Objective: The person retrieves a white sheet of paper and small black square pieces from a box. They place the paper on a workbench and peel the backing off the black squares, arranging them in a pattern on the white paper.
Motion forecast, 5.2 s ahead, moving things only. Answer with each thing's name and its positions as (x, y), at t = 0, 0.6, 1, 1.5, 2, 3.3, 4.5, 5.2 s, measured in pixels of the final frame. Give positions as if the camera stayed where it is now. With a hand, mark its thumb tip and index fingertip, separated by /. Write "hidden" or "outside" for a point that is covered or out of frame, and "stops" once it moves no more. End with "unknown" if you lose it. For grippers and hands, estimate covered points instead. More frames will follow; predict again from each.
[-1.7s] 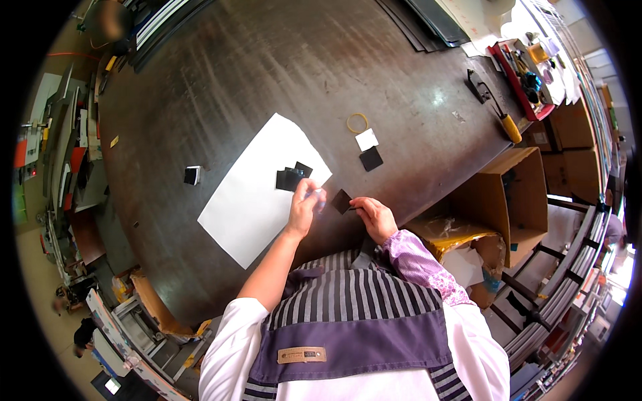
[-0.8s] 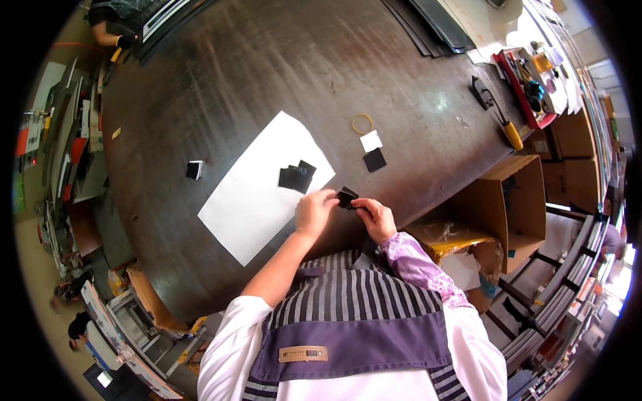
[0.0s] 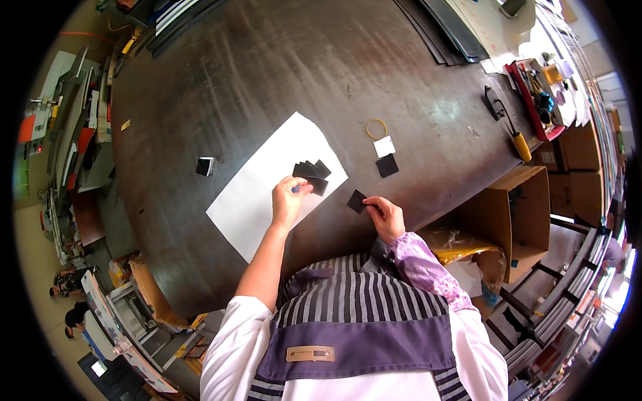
small black square piece: (317, 185) (352, 204) (358, 235) (344, 247) (296, 178) stops
small black square piece: hidden (355, 205) (362, 237) (361, 233) (351, 226) (354, 201) stops
bunch of blue film scraps: (296, 188) (305, 203) (314, 217) (327, 238) hidden hidden hidden hidden
left hand: (313, 188)/(307, 185) (344, 208)/(342, 212) (348, 233)/(353, 234) (348, 246)/(352, 236) (293, 180)/(290, 174) (348, 209)/(347, 202) stops
right hand: (369, 208)/(366, 202) (381, 199)/(386, 183) (370, 233)/(362, 216) (373, 224)/(371, 214) (359, 228)/(359, 226) (371, 206)/(367, 200) (369, 214)/(367, 211) (371, 208)/(368, 203)

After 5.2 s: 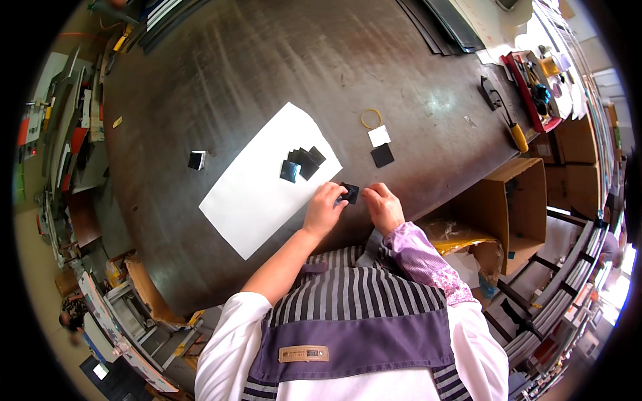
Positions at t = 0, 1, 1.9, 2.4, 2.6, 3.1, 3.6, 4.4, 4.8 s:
small black square piece: (348, 193) (347, 196) (295, 172) (289, 170) stops
bunch of blue film scraps: hidden (318, 190) (279, 173) hidden hidden hidden hidden hidden hidden
left hand: (346, 202)/(344, 192) (327, 190)/(326, 190) (297, 174)/(291, 165) (350, 203)/(348, 195) (349, 204)/(346, 195) (348, 204)/(347, 194) (347, 204)/(348, 193) (346, 205)/(348, 201) (344, 192)/(327, 187)
right hand: (367, 199)/(363, 194) (360, 205)/(356, 200) (366, 194)/(362, 193) (371, 198)/(368, 190) (367, 207)/(363, 200) (370, 204)/(366, 196) (364, 216)/(358, 209) (364, 211)/(360, 206) (361, 206)/(357, 200)

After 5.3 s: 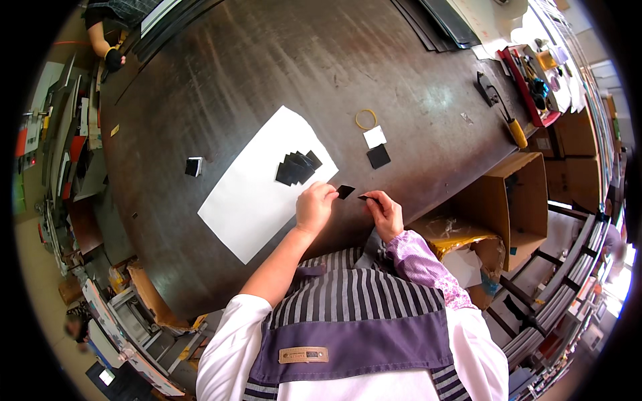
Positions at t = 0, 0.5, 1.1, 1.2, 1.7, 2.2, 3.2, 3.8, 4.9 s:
small black square piece: (345, 191) (320, 176) (334, 219) (333, 219) (285, 178) (280, 175) stops
small black square piece: (378, 156) (378, 156) (378, 156) (378, 156) (378, 156) (378, 156) (368, 168) (354, 189) (341, 200)
small stack of black squares: hidden hidden hidden hidden hidden (377, 157) (368, 170) (352, 180) (362, 170)
small metal blade: (363, 197) (363, 193) hidden hidden hidden hidden (374, 177) (381, 180) hidden
bunch of blue film scraps: hidden (286, 187) (306, 221) (309, 222) hidden hidden hidden hidden hidden
left hand: (335, 194)/(332, 191) (311, 182)/(308, 180) (324, 220)/(333, 219) (324, 222)/(333, 221) (283, 182)/(279, 176) (322, 214)/(318, 212) (363, 169)/(357, 165) (350, 192)/(342, 189) (338, 203)/(328, 198)
right hand: (368, 201)/(366, 198) (370, 200)/(368, 189) (346, 216)/(338, 202) (345, 217)/(337, 203) (368, 201)/(367, 189) (376, 193)/(376, 185) (379, 182)/(380, 179) (382, 185)/(382, 182) (372, 184)/(370, 178)

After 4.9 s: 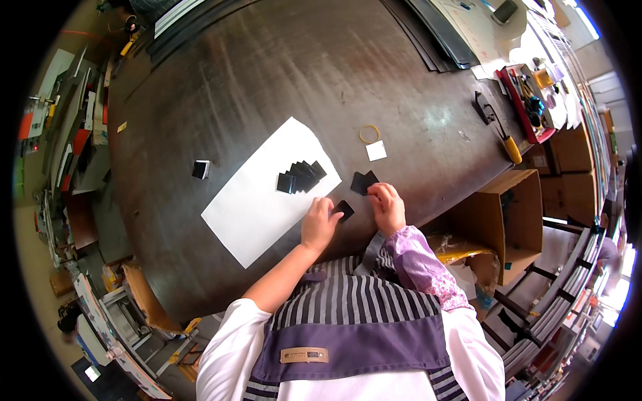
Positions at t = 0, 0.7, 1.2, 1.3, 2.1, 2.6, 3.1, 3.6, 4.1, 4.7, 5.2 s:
small black square piece: (343, 211) (344, 209) (345, 210) (345, 210) (349, 211) (346, 212) (347, 212) (336, 208) (291, 186) stops
left hand: (340, 213)/(330, 207) (342, 219)/(339, 208) (341, 221)/(344, 213) (341, 220)/(343, 214) (345, 210)/(337, 208) (338, 208)/(334, 207) (343, 212)/(335, 212) (329, 206)/(324, 202) (325, 203)/(320, 195) (344, 218)/(342, 209) (343, 218)/(342, 209)
right hand: (373, 196)/(371, 190) (354, 225)/(350, 220) (356, 224)/(351, 218) (356, 221)/(352, 215) (360, 220)/(355, 215) (359, 222)/(354, 216) (359, 220)/(355, 215) (357, 219)/(354, 214) (366, 213)/(363, 207) (358, 224)/(354, 218) (360, 223)/(355, 216)

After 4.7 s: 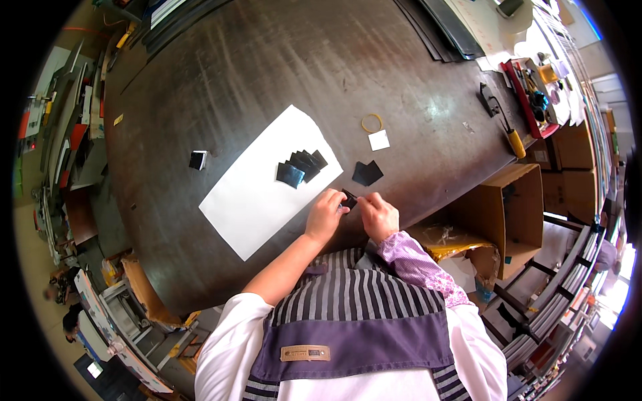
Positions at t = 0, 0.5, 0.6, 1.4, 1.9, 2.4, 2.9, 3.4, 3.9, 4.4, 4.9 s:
small black square piece: (348, 199) (348, 200) (347, 201) (347, 202) (346, 201) (348, 201) (298, 176) (290, 175) stops
left hand: (345, 209)/(343, 200) (344, 208)/(343, 199) (344, 208)/(343, 199) (344, 211)/(346, 203) (335, 197)/(325, 192) (339, 200)/(334, 199) (303, 182)/(296, 173) (344, 207)/(342, 200) (343, 208)/(341, 199) (345, 210)/(346, 198) (342, 209)/(347, 197)

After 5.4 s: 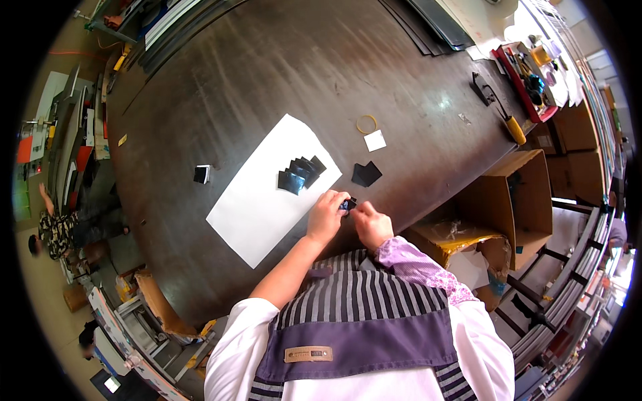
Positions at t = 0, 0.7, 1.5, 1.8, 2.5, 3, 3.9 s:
small black square piece: (347, 206) (345, 204) (345, 202) (343, 211) (290, 191) stops
small metal blade: hidden hidden (357, 203) (368, 198) (380, 195) stops
bunch of blue film scraps: hidden hidden hidden (322, 214) (321, 224) (321, 233) hidden
left hand: (344, 211)/(347, 198) (337, 202)/(326, 199) (336, 209)/(332, 206) (334, 214)/(329, 210) (291, 196)/(287, 189) (321, 213)/(327, 201) (437, 168)/(466, 161)
right hand: (356, 221)/(353, 216) (359, 215)/(356, 209) (364, 208)/(361, 202) (374, 201)/(373, 194) (386, 204)/(386, 187) (358, 234)/(358, 210) (433, 253)/(441, 211)

